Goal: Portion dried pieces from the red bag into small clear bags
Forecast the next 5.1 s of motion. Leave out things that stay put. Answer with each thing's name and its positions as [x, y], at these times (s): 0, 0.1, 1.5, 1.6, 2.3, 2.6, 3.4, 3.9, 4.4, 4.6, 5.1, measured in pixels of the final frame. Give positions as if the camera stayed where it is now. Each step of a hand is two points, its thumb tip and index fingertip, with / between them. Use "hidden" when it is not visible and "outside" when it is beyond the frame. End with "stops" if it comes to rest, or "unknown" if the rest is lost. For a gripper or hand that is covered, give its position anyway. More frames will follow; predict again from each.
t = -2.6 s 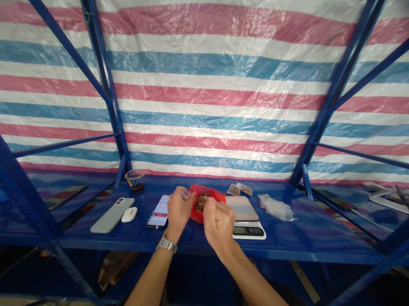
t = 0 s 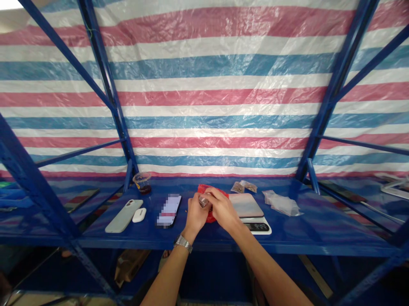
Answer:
small clear zip bag: [203, 203] [202, 203] [246, 204] [245, 204] [247, 206] [247, 206] [239, 199] [214, 207] stops
left hand: [209, 202]/[207, 199] [209, 202]/[207, 199] [222, 201]/[216, 184] [222, 202]/[219, 186] [226, 204]/[233, 202] [223, 203]/[230, 202] [230, 205]/[227, 199] [214, 202]/[215, 203] [211, 206]/[215, 206] [212, 206]/[216, 206] [210, 209]/[216, 208]
right hand: [213, 204]/[199, 196] [212, 204]/[198, 197] [250, 193]/[248, 187] [252, 194]/[249, 189] [259, 193]/[253, 191] [258, 193]/[253, 192] [240, 190]/[241, 185] [212, 198]/[208, 193] [211, 199]/[206, 200] [211, 199]/[207, 198] [212, 199]/[207, 195]

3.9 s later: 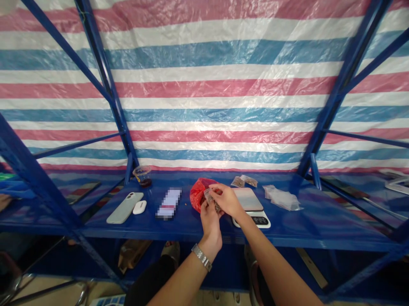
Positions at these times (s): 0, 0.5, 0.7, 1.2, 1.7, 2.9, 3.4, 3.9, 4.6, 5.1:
small clear zip bag: [213, 201] [211, 204] [211, 204] [212, 203] [213, 201] [246, 192] [243, 199] stops
left hand: [213, 196]/[214, 196] [210, 199]/[214, 199] [211, 200]/[215, 200] [210, 202]/[215, 201] [211, 201]/[211, 193] [215, 196]/[221, 193] [217, 195]/[223, 193] [211, 194]/[216, 192] [211, 193]/[217, 193] [215, 193]/[220, 194]
right hand: [211, 192]/[208, 187] [210, 193]/[206, 193] [211, 193]/[206, 192] [212, 193]/[207, 189] [214, 190]/[211, 186] [252, 183]/[252, 177] [252, 190]/[249, 184] [260, 190]/[254, 186] [255, 188]/[253, 190] [252, 188]/[251, 191]

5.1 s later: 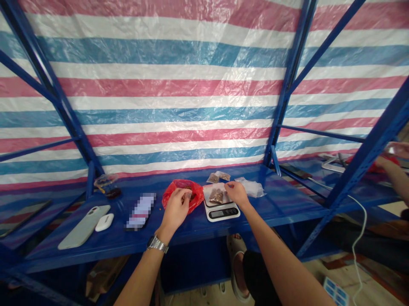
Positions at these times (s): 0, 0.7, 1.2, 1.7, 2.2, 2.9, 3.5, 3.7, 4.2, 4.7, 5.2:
small clear zip bag: [216, 196] [199, 195] [199, 195] [201, 195] [200, 195] [220, 170] [216, 178] stops
small clear zip bag: hidden hidden hidden hidden hidden hidden hidden hidden [232, 178] [192, 195] [178, 191]
left hand: [187, 194]/[193, 194] [196, 187]/[198, 186] [197, 188]/[200, 188] [199, 187]/[199, 188] [196, 187]/[198, 190] [181, 183]/[186, 181] [177, 182]/[183, 182] [179, 183]/[186, 182] [194, 190]/[195, 182] [197, 200]/[196, 186] [182, 190]/[179, 180]
right hand: [224, 183]/[224, 187] [203, 184]/[203, 180] [201, 186]/[201, 180] [200, 188]/[201, 177] [199, 187]/[202, 177] [219, 160]/[220, 159] [228, 170]/[225, 171] [239, 183]/[237, 183] [228, 179]/[229, 174] [194, 192]/[196, 184] [196, 187]/[193, 184]

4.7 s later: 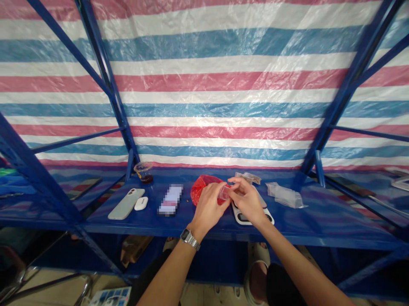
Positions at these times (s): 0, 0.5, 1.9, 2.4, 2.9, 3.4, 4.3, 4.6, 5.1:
small clear zip bag: [224, 192] [210, 185] [193, 196] [196, 196] [194, 197] [190, 190] [203, 193] stops
small clear plastic scoop: hidden hidden [214, 197] [213, 198] [211, 197] [213, 188] [210, 190] stops
left hand: [229, 198]/[228, 183] [215, 186]/[212, 175] [203, 200]/[202, 194] [207, 197]/[204, 192] [208, 194]/[204, 192] [198, 187]/[190, 180] [205, 195]/[207, 186] [204, 196]/[205, 186] [213, 194]/[210, 185]
right hand: [227, 189]/[229, 181] [229, 185]/[225, 182] [221, 199]/[211, 197] [216, 201]/[209, 198] [215, 200]/[207, 195] [214, 190]/[210, 185] [208, 195]/[209, 189] [208, 195]/[204, 187] [217, 193]/[204, 191]

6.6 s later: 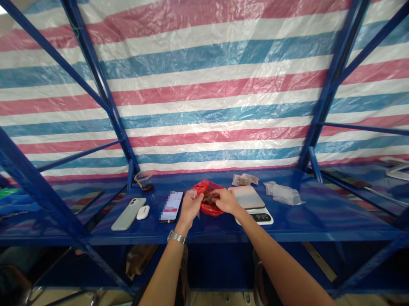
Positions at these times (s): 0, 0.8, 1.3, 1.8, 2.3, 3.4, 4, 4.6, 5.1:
small clear zip bag: [194, 196] [201, 198] [198, 196] [195, 196] [193, 196] [201, 196] [198, 197] [197, 206] [196, 204]
small clear plastic scoop: [214, 198] [204, 194] [206, 186] [213, 189] [212, 196] [205, 192] [214, 186] [214, 204] [211, 201]
right hand: [215, 200]/[209, 198] [209, 197]/[202, 194] [213, 189]/[203, 185] [219, 194]/[213, 189] [214, 198]/[208, 196] [211, 193]/[202, 190] [218, 189]/[211, 183] [220, 206]/[214, 202] [215, 205]/[208, 202]

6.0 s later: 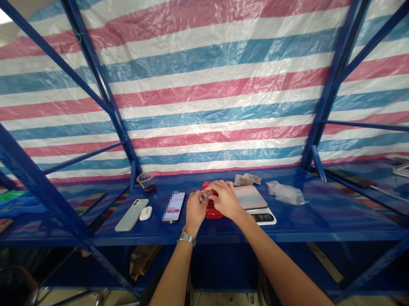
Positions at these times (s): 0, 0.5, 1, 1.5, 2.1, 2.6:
small clear zip bag: [202, 199] [199, 199] [202, 199] [201, 199] [192, 194] [200, 190]
small clear plastic scoop: [207, 193] [208, 191] [208, 191] [206, 191] [215, 201] hidden
left hand: [206, 197]/[205, 201] [205, 197]/[203, 199] [207, 199]/[206, 199] [207, 197]/[205, 199] [197, 192]/[195, 194] [204, 194]/[201, 185]
right hand: [212, 195]/[205, 193] [211, 193]/[206, 189] [213, 192]/[206, 190] [210, 192]/[205, 189] [221, 201]/[214, 199] [206, 196]/[201, 194]

